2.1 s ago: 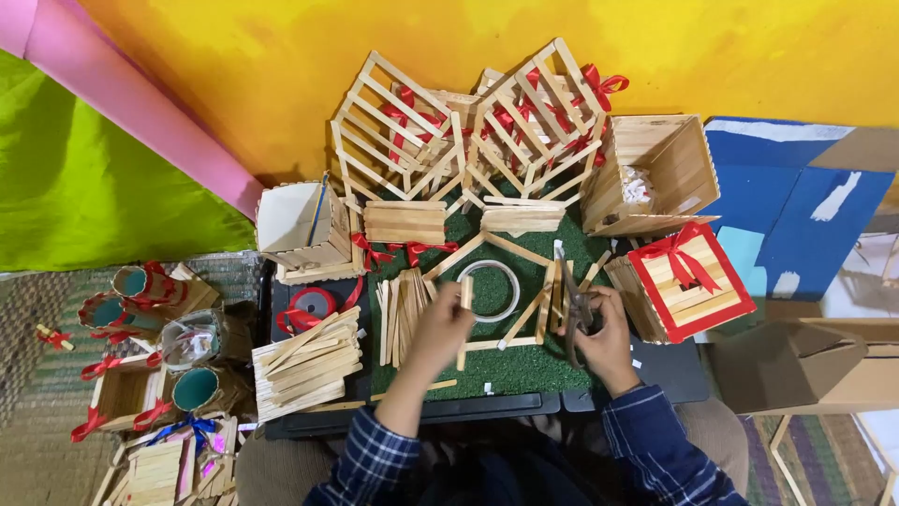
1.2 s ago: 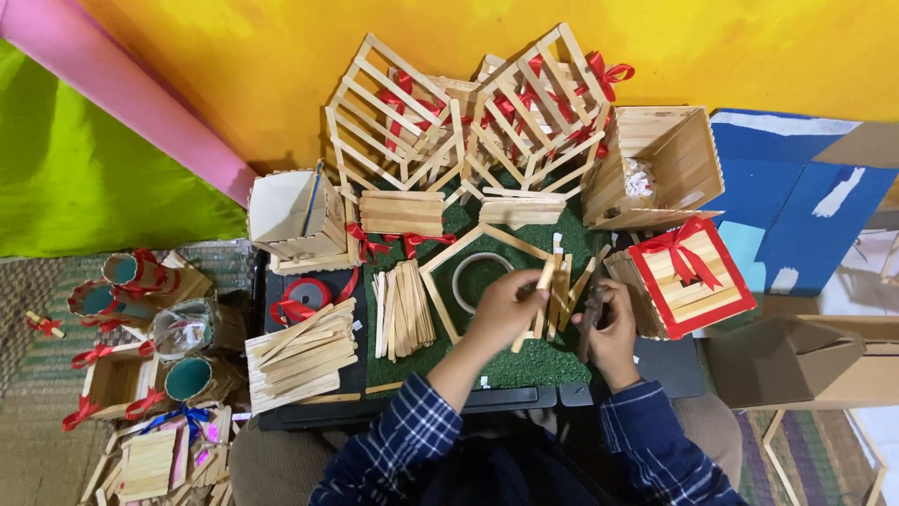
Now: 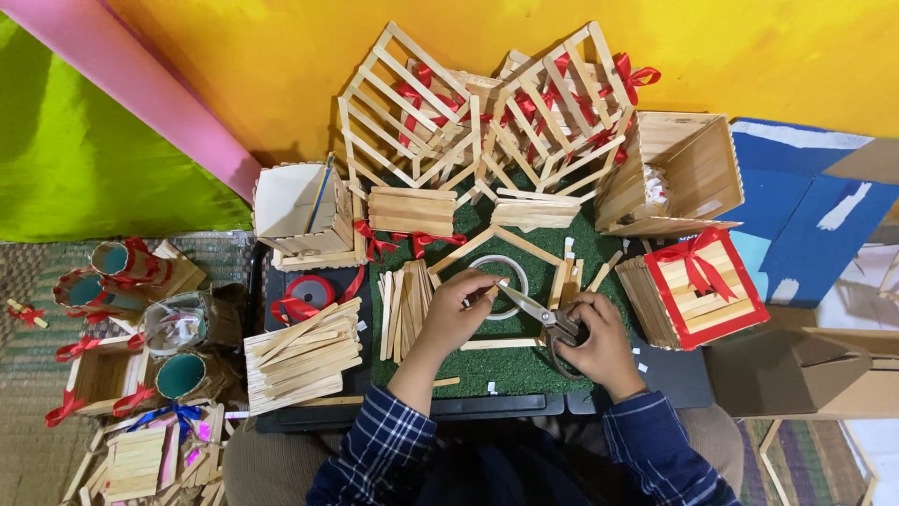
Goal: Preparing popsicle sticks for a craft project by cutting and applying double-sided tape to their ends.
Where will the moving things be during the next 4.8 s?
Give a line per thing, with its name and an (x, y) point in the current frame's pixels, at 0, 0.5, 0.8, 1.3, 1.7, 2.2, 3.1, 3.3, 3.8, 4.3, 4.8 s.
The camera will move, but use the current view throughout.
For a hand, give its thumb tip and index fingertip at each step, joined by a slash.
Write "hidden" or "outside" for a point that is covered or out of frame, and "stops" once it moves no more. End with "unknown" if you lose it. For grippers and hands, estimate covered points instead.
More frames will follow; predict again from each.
metal scissors with dark handles: (551, 319) (555, 322) (578, 328) (563, 306) (546, 301) (560, 320) (558, 328) stops
wooden popsicle stick: hidden (460, 294) (488, 300) (510, 277) (462, 270) (463, 271) (471, 274) stops
left hand: (491, 299)/(504, 278) (471, 292)/(486, 279) (499, 298)/(513, 296) (494, 285)/(474, 276) (490, 275)/(495, 271) (480, 272)/(489, 274) (495, 280)/(497, 282) (496, 282)/(496, 281) (501, 301)/(493, 286) (499, 294)/(500, 290) (500, 302)/(497, 294)
right hand: (554, 340)/(575, 325) (557, 338)/(578, 326) (561, 329)/(578, 328) (547, 302)/(555, 308) (548, 317)/(559, 306) (571, 339)/(583, 324) (568, 348)/(580, 333) stops

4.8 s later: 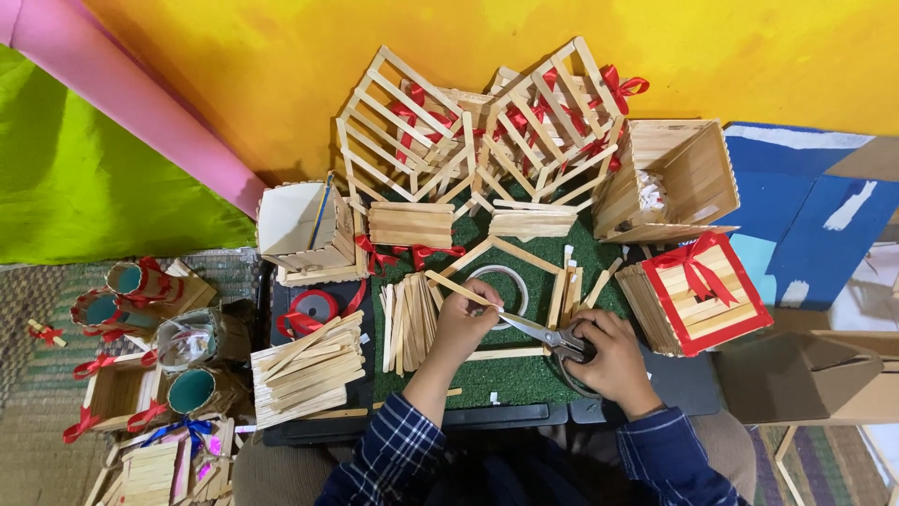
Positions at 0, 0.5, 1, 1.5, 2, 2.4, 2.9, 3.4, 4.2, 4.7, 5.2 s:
metal scissors with dark handles: (553, 337) (553, 339) (551, 345) (565, 332) (562, 335) (559, 331) (572, 310) (569, 308) (580, 316) stops
wooden popsicle stick: (465, 291) (464, 288) (464, 287) (465, 267) (478, 266) (471, 272) (464, 268) (471, 270) (462, 270) (464, 279) (463, 286)
left hand: (497, 313)/(494, 305) (499, 312)/(496, 304) (500, 311)/(496, 305) (493, 291)/(490, 260) (503, 303)/(509, 303) (500, 299)/(505, 295) (488, 300)/(501, 283) (499, 301)/(509, 287) (495, 297)/(500, 272) (497, 299)/(509, 285) (497, 303)/(508, 290)
right hand: (563, 360)/(577, 345) (565, 359)/(578, 341) (563, 368)/(574, 340) (582, 356)/(595, 333) (566, 373)/(590, 329) (559, 378)/(585, 329) (570, 337)/(597, 317) (560, 309)/(555, 300) (524, 301)/(523, 300) (508, 299)/(507, 299) (510, 300)/(509, 300)

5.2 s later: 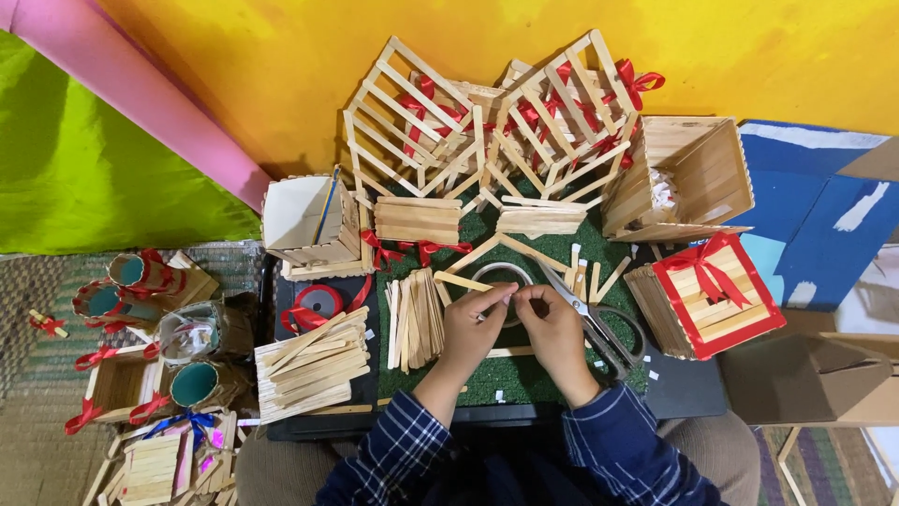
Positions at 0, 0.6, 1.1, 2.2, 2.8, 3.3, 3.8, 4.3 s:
metal scissors with dark handles: (589, 313) (589, 313) (589, 313) (583, 314) (583, 330) (571, 334) stops
roll of white double-sided tape: (503, 294) (503, 294) (501, 294) (480, 274) (482, 275) (496, 280) stops
wooden popsicle stick: (472, 284) (476, 286) (563, 267) (521, 322) stops
left hand: (505, 301)/(517, 288) (508, 302)/(520, 286) (515, 335)/(510, 321) (476, 293)/(481, 293) (474, 297)/(482, 293) (486, 306)/(496, 300) (493, 310)/(502, 305) (494, 308)/(503, 304)
right hand: (518, 298)/(516, 298) (527, 298)/(537, 290) (613, 303)/(613, 296) (590, 354)/(617, 323) (590, 368)/(605, 344) (560, 391)/(590, 333) (560, 390)/(588, 335) (565, 388)/(589, 342)

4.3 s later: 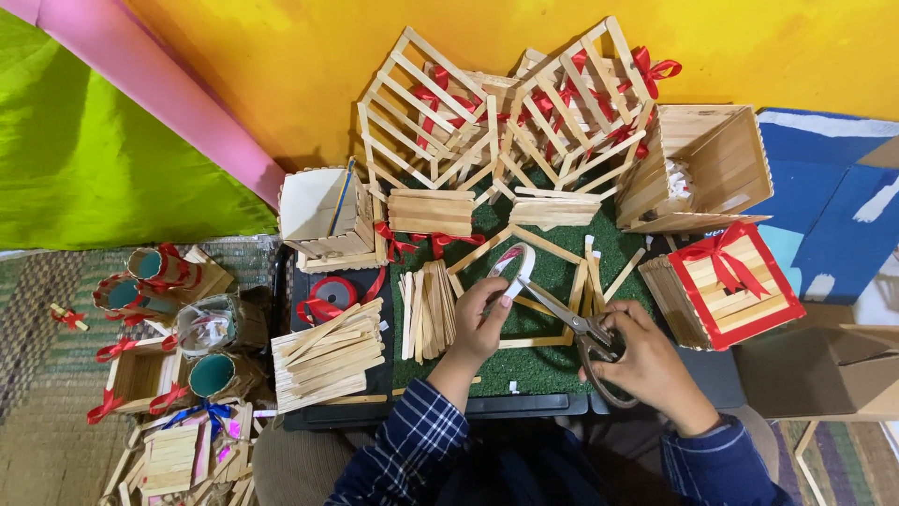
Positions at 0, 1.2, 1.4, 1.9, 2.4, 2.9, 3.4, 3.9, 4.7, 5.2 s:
metal scissors with dark handles: (582, 326) (603, 313) (611, 308) (608, 308) (602, 310) (585, 339) (583, 340) (584, 341) stops
wooden popsicle stick: (537, 308) (537, 308) (539, 312) (485, 269) (503, 269) (501, 262) (503, 261) (503, 262) (505, 263) (512, 277)
left hand: (508, 299)/(517, 295) (527, 324)/(541, 315) (541, 314)/(551, 318) (476, 273)/(461, 257) (514, 282)/(518, 267) (523, 288)/(530, 276) (523, 288)/(531, 278) (522, 289)/(531, 279) (528, 297)/(532, 289) (522, 301)/(533, 301)
right hand: (579, 380)/(602, 334) (601, 326)/(625, 319) (605, 320)/(630, 318) (596, 320)/(630, 319) (599, 327)/(626, 319) (592, 368)/(611, 345) (590, 368)/(609, 347) (592, 370)/(610, 346) (591, 371)/(609, 346) (595, 373)/(615, 360)

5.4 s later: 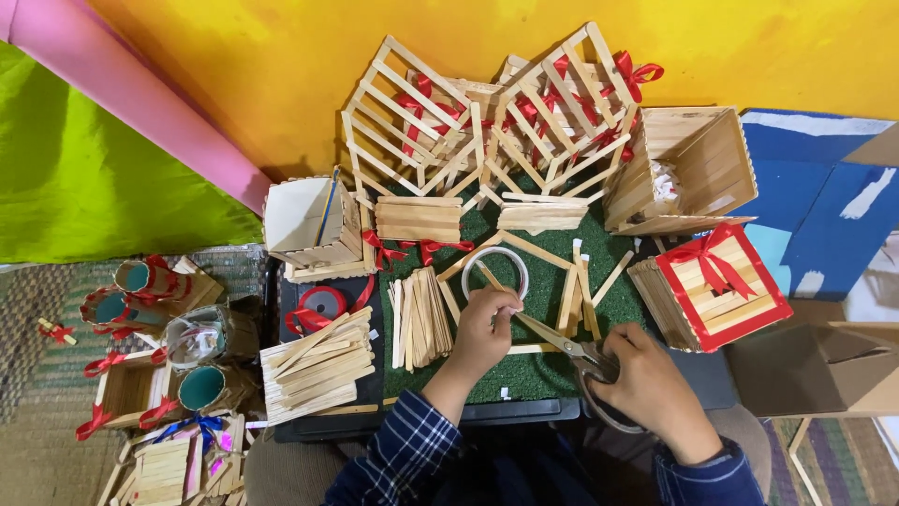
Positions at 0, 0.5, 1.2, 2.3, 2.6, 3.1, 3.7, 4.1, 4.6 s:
metal scissors with dark handles: (577, 351) (576, 345) (576, 345) (568, 345) (569, 343) (596, 317) (621, 338) (632, 342) (635, 341)
wooden popsicle stick: (494, 282) (501, 288) (506, 296) (490, 290) (475, 290) (438, 262) (459, 264) (524, 277) (586, 300)
left hand: (511, 309)/(520, 308) (507, 311)/(520, 312) (506, 313)/(522, 314) (500, 310)/(511, 303) (499, 303)/(502, 300) (467, 287)/(463, 263) (498, 296)/(471, 255) (546, 328)/(549, 278) (600, 355)/(604, 329)
right hand: (592, 382)/(599, 361) (568, 391)/(602, 354) (570, 391)/(601, 350) (560, 393)/(590, 340) (559, 386)/(599, 341) (581, 352)/(629, 316) (589, 349)/(634, 335) (596, 349)/(641, 333) (598, 353)/(637, 331)

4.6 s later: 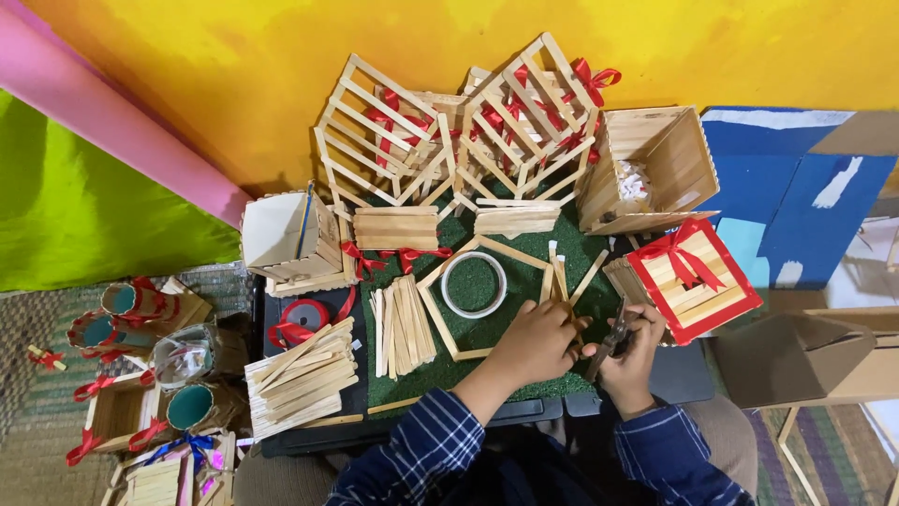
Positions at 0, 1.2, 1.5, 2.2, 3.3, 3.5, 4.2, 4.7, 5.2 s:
metal scissors with dark handles: (614, 336) (610, 334) (609, 335) (534, 328) (516, 332) (543, 311) stops
roll of white double-sided tape: (473, 284) (473, 284) (466, 270) (466, 280) (459, 283) (446, 272) (447, 267) (451, 263) (456, 265)
left hand: (579, 352)/(582, 326) (488, 317)/(476, 299) (478, 299)/(479, 293) (478, 311)/(482, 307) (455, 307)/(467, 290) (443, 299)/(453, 284) (444, 296)/(457, 282) (449, 295)/(461, 285) (455, 298)/(467, 289)
right hand: (578, 349)/(616, 326) (576, 345)/(615, 327) (573, 344)/(615, 329) (526, 341)/(540, 303) (503, 313)/(511, 308) (525, 315)/(545, 302) (523, 351)/(548, 307) (528, 348)/(551, 302) (530, 347)/(549, 313)

